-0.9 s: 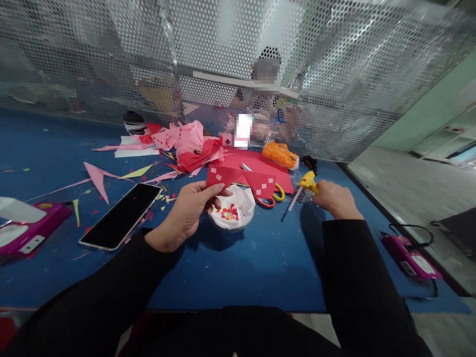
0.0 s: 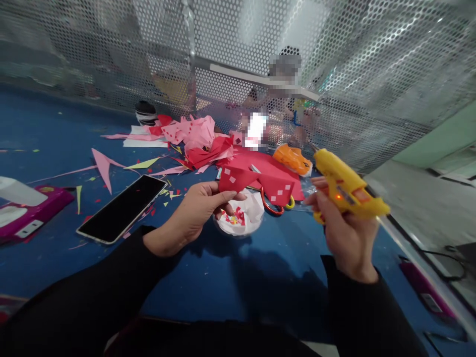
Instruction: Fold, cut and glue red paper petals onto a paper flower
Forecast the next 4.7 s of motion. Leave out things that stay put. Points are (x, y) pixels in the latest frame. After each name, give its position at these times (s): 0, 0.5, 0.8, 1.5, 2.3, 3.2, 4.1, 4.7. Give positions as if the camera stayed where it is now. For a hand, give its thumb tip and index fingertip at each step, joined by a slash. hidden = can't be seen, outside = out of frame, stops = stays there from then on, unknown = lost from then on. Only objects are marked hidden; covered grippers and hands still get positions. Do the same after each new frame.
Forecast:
yellow hot glue gun: (347, 186) (270, 227) (270, 228) (270, 228) (272, 228) (272, 227) stops
right hand: (316, 192)/(314, 187) (259, 231)/(262, 227) (258, 231)/(262, 229) (258, 229)/(264, 231) (260, 227)/(268, 234) (260, 227)/(270, 236) (260, 228)/(268, 235) (263, 227)/(269, 230)

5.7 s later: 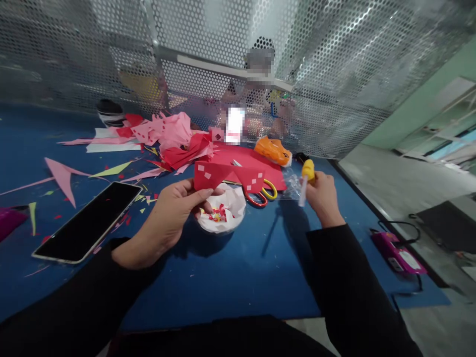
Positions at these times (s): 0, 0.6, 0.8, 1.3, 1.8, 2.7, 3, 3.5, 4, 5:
folded red paper with pink squares: (229, 175) (225, 171) (214, 163) (204, 157) (214, 168) (214, 169) (214, 168) (213, 167) (211, 166) (228, 179)
yellow hot glue gun: (287, 191) (298, 181) (301, 186) stops
tiny pink paper square: hidden hidden hidden hidden hidden hidden hidden (220, 192) (217, 196) (238, 179)
left hand: (219, 189)/(219, 190) (214, 184)/(213, 187) (205, 178)/(204, 180) (197, 173)/(199, 174) (208, 183)/(210, 183) (208, 185)/(210, 185) (207, 183)/(209, 183) (206, 180)/(208, 182) (204, 179)/(205, 181) (221, 193)/(207, 187)

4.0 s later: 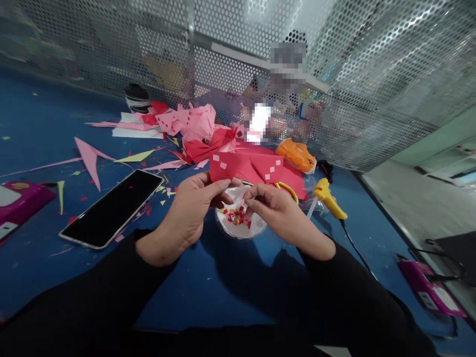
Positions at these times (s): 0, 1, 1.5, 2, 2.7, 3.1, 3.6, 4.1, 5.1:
folded red paper with pink squares: (245, 166) (262, 182) (256, 179) (252, 181) (252, 181) (253, 183) (255, 181) (255, 181) (260, 181)
tiny pink paper square: (246, 198) (273, 183) (269, 182) hidden hidden hidden hidden hidden (271, 184)
left hand: (237, 179)/(236, 180) (255, 197)/(239, 188) (255, 198)/(252, 200) (257, 201)/(254, 200) (256, 200)/(253, 204) (257, 202)/(255, 205) (260, 202)/(257, 204) (257, 200)/(254, 204) (256, 199)/(254, 204)
right hand: (246, 203)/(246, 205) (276, 184)/(274, 188) (275, 182)/(271, 187) (266, 190)/(256, 196) (260, 196)/(254, 200) (261, 196)/(256, 203) (261, 191)/(261, 199) (261, 191)/(259, 201) (271, 182)/(273, 190)

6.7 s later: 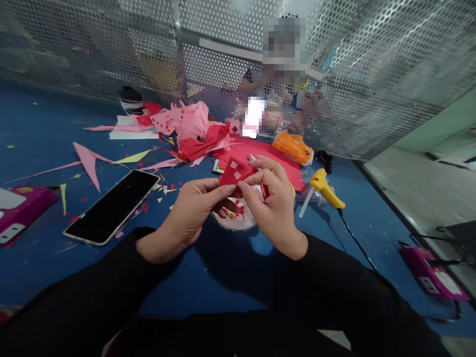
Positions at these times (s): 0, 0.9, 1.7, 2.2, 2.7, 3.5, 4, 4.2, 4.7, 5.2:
folded red paper with pink squares: (239, 173) (241, 177) (238, 178) (239, 175) (237, 177) (238, 174) (237, 169) (238, 168) (235, 148) (239, 153)
left hand: (242, 187)/(239, 192) (240, 183)/(239, 192) (243, 186)/(236, 191) (243, 187)/(238, 191) (243, 184)/(238, 191) (238, 182)/(231, 192) (234, 177)/(224, 190) (232, 176)/(222, 187) (198, 155)/(192, 139) (208, 165)/(214, 166)
right hand: (244, 182)/(245, 189) (252, 177)/(250, 168) (249, 179)/(247, 172) (252, 176)/(250, 171) (250, 178)/(248, 171) (251, 176)/(250, 170) (254, 177)/(254, 169) (261, 175)/(257, 169) (277, 158)/(271, 156) (279, 179)/(281, 155)

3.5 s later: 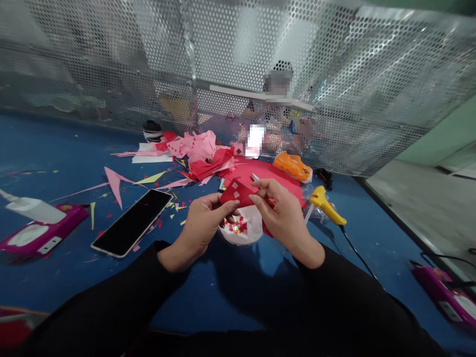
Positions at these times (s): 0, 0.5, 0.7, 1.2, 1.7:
folded red paper with pink squares: (242, 192) (242, 188) (243, 187) (240, 170) (243, 174)
left hand: (243, 200)/(237, 208) (240, 196)/(231, 207) (237, 194)/(229, 204) (211, 178)/(206, 166) (218, 185)/(222, 186)
right hand: (254, 195)/(253, 189) (257, 195)/(256, 188) (263, 193)/(259, 188) (275, 179)/(270, 178) (277, 197)/(277, 178)

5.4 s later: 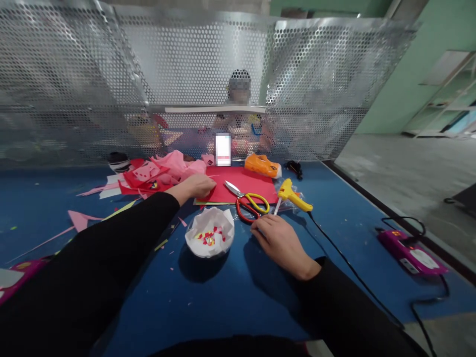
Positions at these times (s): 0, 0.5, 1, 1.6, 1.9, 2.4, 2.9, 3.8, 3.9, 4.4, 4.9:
large notched red paper sheet: (217, 184) (217, 186) (202, 180) (175, 170) (159, 169) (183, 256) (190, 292) (183, 282) (182, 282) (176, 289) (181, 294)
right hand: (252, 229)/(252, 233) (252, 230)/(252, 233) (251, 232)/(252, 235) (251, 230)/(251, 234) (253, 219)/(250, 220) (195, 289)/(199, 273) (215, 297)/(215, 293) (232, 303)/(226, 292) (235, 298)/(230, 282) outside/(200, 307) (221, 332)/(200, 303)

